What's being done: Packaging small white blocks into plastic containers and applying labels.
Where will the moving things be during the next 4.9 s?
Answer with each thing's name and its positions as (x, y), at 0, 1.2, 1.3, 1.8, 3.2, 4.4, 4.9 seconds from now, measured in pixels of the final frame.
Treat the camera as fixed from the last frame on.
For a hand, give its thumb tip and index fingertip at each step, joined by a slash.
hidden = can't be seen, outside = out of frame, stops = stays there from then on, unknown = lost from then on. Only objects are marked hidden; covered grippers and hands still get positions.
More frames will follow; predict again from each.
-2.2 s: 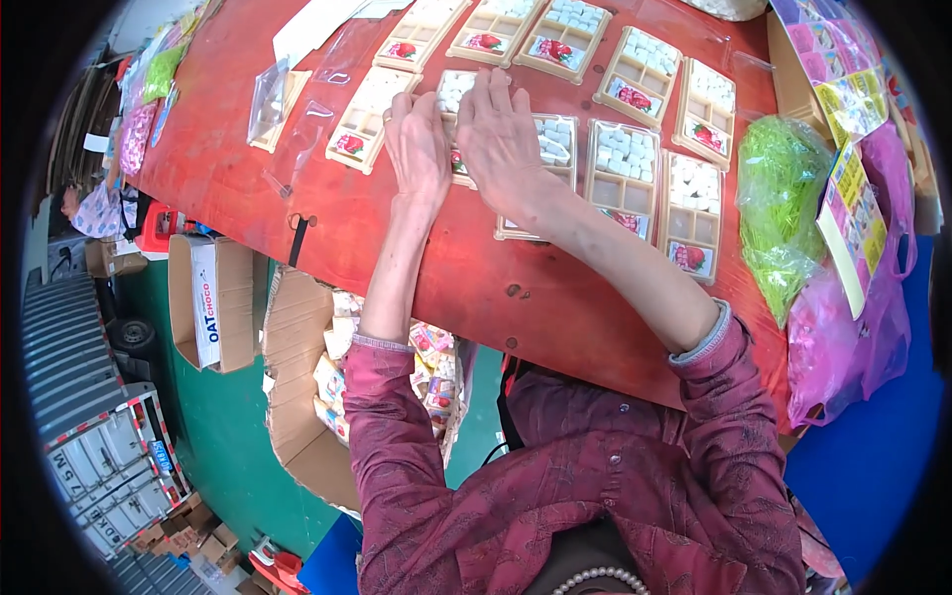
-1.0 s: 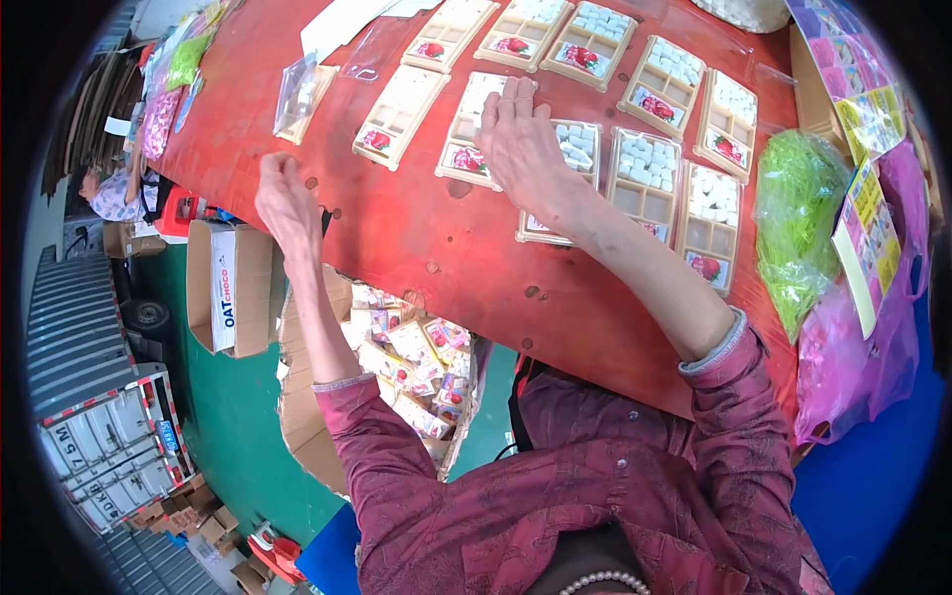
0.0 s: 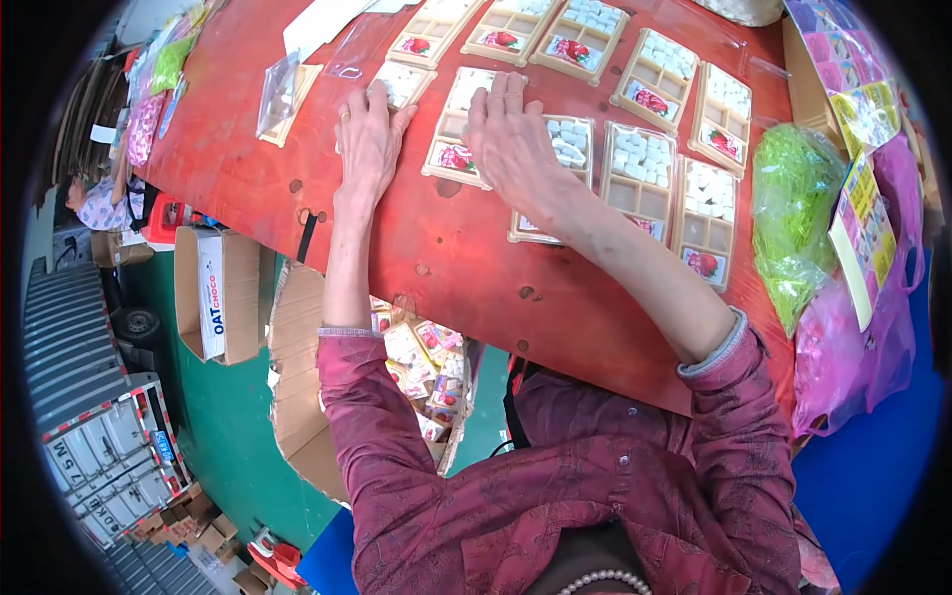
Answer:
beige tray of white blocks: (385, 107) (371, 137) stops
clear plastic lid: (385, 107) (371, 136) (371, 136) (371, 136) hidden hidden hidden
clear plastic lid: (354, 49) (354, 49) (342, 47) (428, 23) (432, 22) stops
left hand: (411, 109)/(380, 83) (333, 54)/(335, 58) (311, 43)/(316, 48) (383, 30)/(384, 40) (444, 39)/(425, 24) (674, 129)/(684, 126) (686, 141)/(696, 138)
right hand: (474, 129)/(491, 88) (480, 130)/(496, 88) (475, 133)/(490, 89) (475, 134)/(490, 91) (487, 139)/(486, 92) (736, 73)/(753, 80) (772, 75)/(776, 79)

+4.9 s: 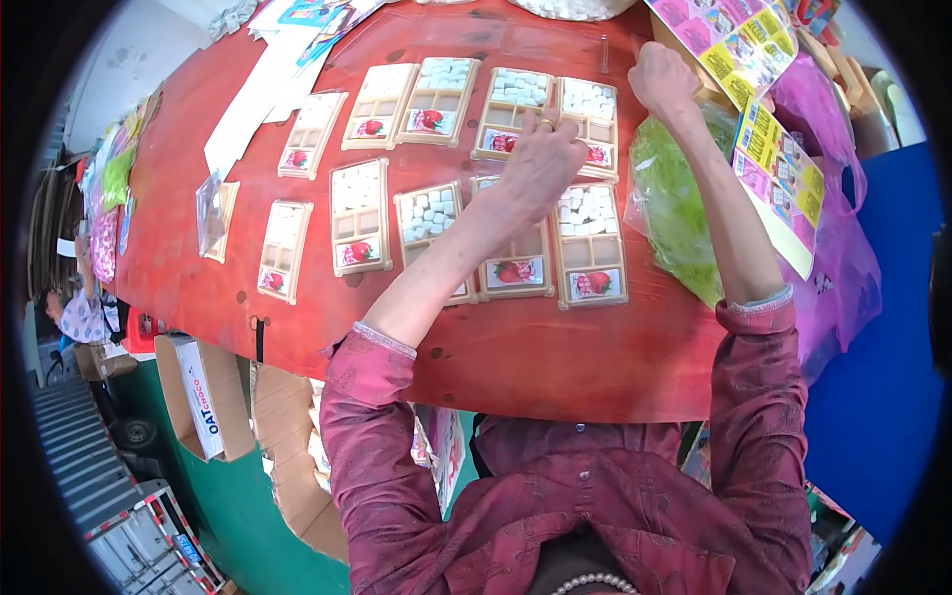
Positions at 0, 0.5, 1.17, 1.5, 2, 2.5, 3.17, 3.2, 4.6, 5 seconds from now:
clear plastic lid: (622, 62) (604, 101) (583, 125) (588, 124) (591, 125) (592, 125) hidden hidden hidden hidden
clear plastic lid: hidden hidden (560, 47) (560, 47) (560, 47) (556, 39) (524, 92) (523, 93) (520, 114) (526, 109)
left hand: (560, 165)/(569, 159) (558, 157)/(554, 148) (557, 145)/(562, 132) (565, 140)/(562, 134) (580, 152)/(570, 132) (514, 135)/(512, 121) (481, 105)/(485, 108) (482, 105)/(484, 110) (508, 145)/(496, 120) (523, 147)/(510, 131)
right hand: (638, 61)/(645, 63) (634, 65)/(624, 77) (615, 106)/(620, 112) (614, 104)/(625, 103) (598, 69)/(602, 68) (598, 51)/(603, 46) (539, 96)/(539, 110) (539, 95)/(537, 109) (542, 127)/(541, 123) (544, 149)/(543, 140)

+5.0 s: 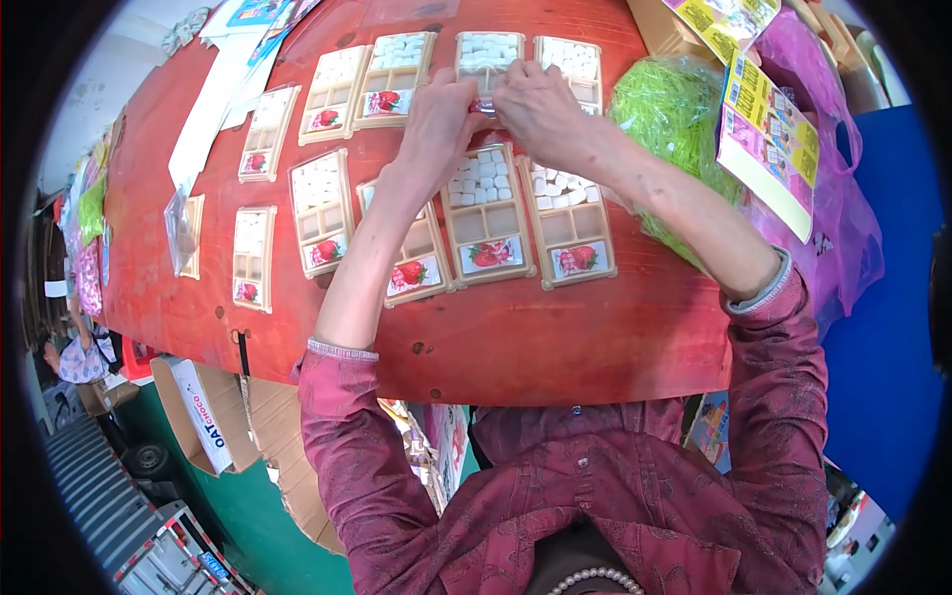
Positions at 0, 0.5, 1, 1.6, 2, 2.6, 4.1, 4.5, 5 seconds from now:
beige tray of white blocks: (486, 80) (503, 61) stops
clear plastic lid: (415, 9) (409, 4) (427, 3) (396, 76) stops
clear plastic lid: (324, 28) (324, 28) hidden hidden hidden hidden (326, 90) (335, 93) (339, 85)
left hand: (488, 121)/(472, 106) (444, 95)/(437, 78) (400, 116)/(397, 102) (344, 105)/(357, 90) (390, 100)/(375, 89) (353, 83)/(352, 73) (290, 104)/(296, 107) (312, 88)/(307, 86) (368, 96)/(353, 64)
right hand: (511, 121)/(509, 112) (449, 20)/(453, 18) outside (430, 75)/(425, 92) (440, 108)/(443, 114) (398, 99)/(397, 53) (396, 91)/(404, 42) stops

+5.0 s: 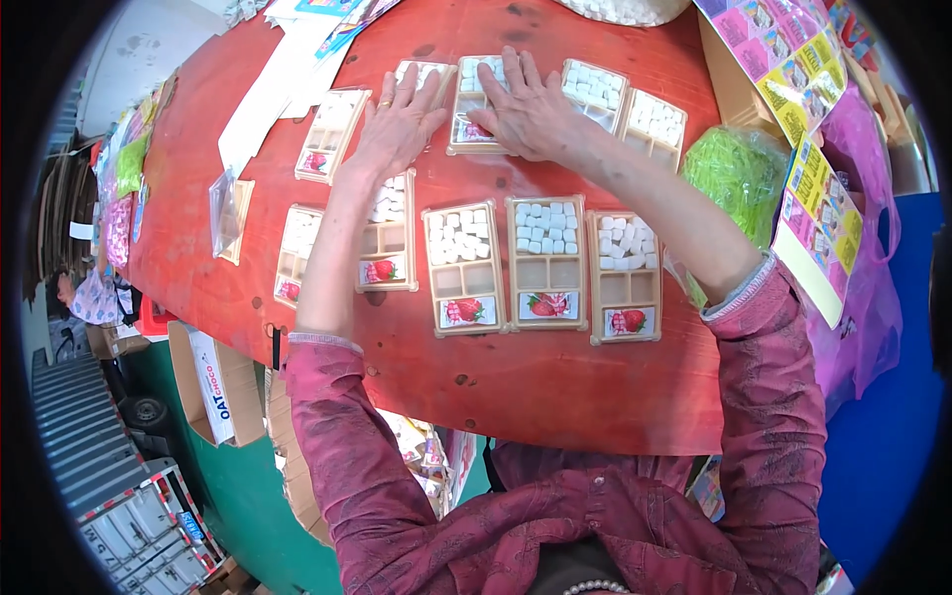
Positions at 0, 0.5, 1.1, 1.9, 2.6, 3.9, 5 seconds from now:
clear plastic lid: (416, 98) (411, 102) (414, 102) (416, 88) (410, 91) (454, 112) hidden
left hand: (443, 113)/(429, 75) (424, 120)/(414, 81) (435, 115)/(424, 76) (446, 85)/(413, 60) (432, 82)/(395, 62) (501, 311)/(477, 243) (690, 402)/(702, 364)

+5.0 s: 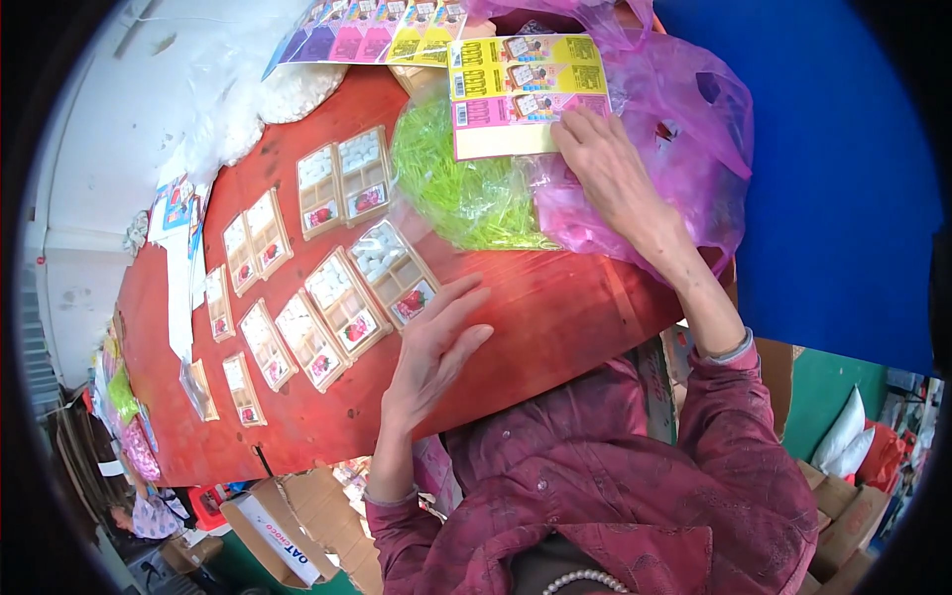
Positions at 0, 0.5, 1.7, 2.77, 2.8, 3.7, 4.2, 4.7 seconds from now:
sheet of yellow and pink labels: (528, 94) (534, 103) (546, 148) (563, 154) (563, 155) (578, 174) stops
pink label strip: (528, 110) (534, 120) (550, 169) (568, 182) (569, 182) (578, 201) stops
left hand: (490, 331)/(485, 293) (431, 183)/(463, 177) (495, 218)/(495, 196) (517, 217)/(517, 210) stops
right hand: (581, 150)/(570, 135) (611, 163)/(593, 138) (517, 197)/(505, 157) (534, 206)/(524, 189) (532, 207)/(522, 188) (531, 212)/(522, 195) stops

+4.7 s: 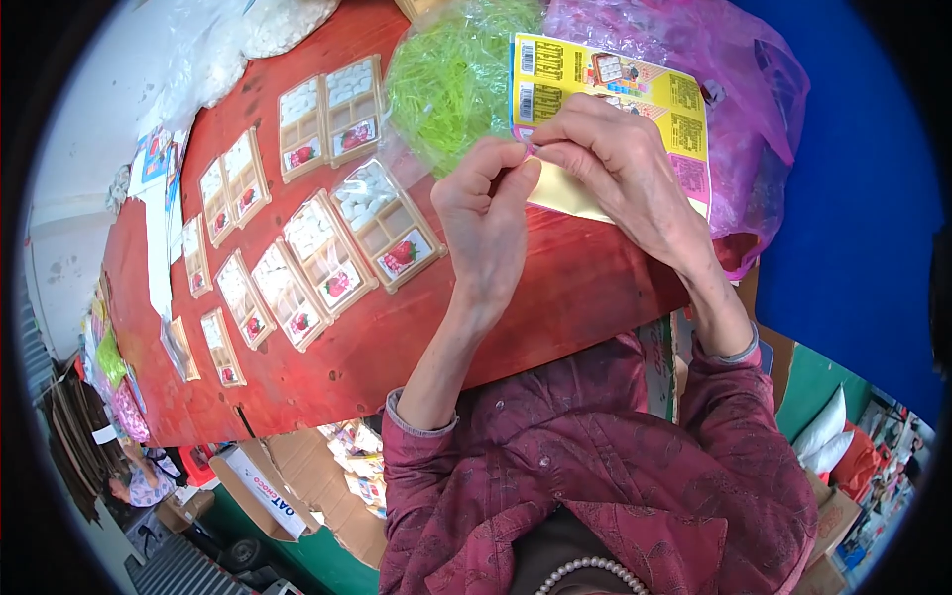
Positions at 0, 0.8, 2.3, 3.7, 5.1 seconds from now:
beige tray of white blocks: (385, 223) (385, 223) (385, 223) (384, 218) (415, 298)
sheet of yellow and pink labels: (611, 125) (611, 133) (671, 160) (569, 69) (569, 69)
pink label strip: (614, 156) (652, 165) (822, 332) (769, 299) (417, 349)
left hand: (531, 165)/(535, 159) (524, 157)/(533, 155) (570, 218)/(592, 203) (450, 215)/(403, 178) (476, 429)/(450, 350)
right hand: (554, 153)/(553, 141) (577, 119)/(580, 121) (895, 289)/(895, 292) (846, 269)/(855, 252) (443, 409)/(422, 371)

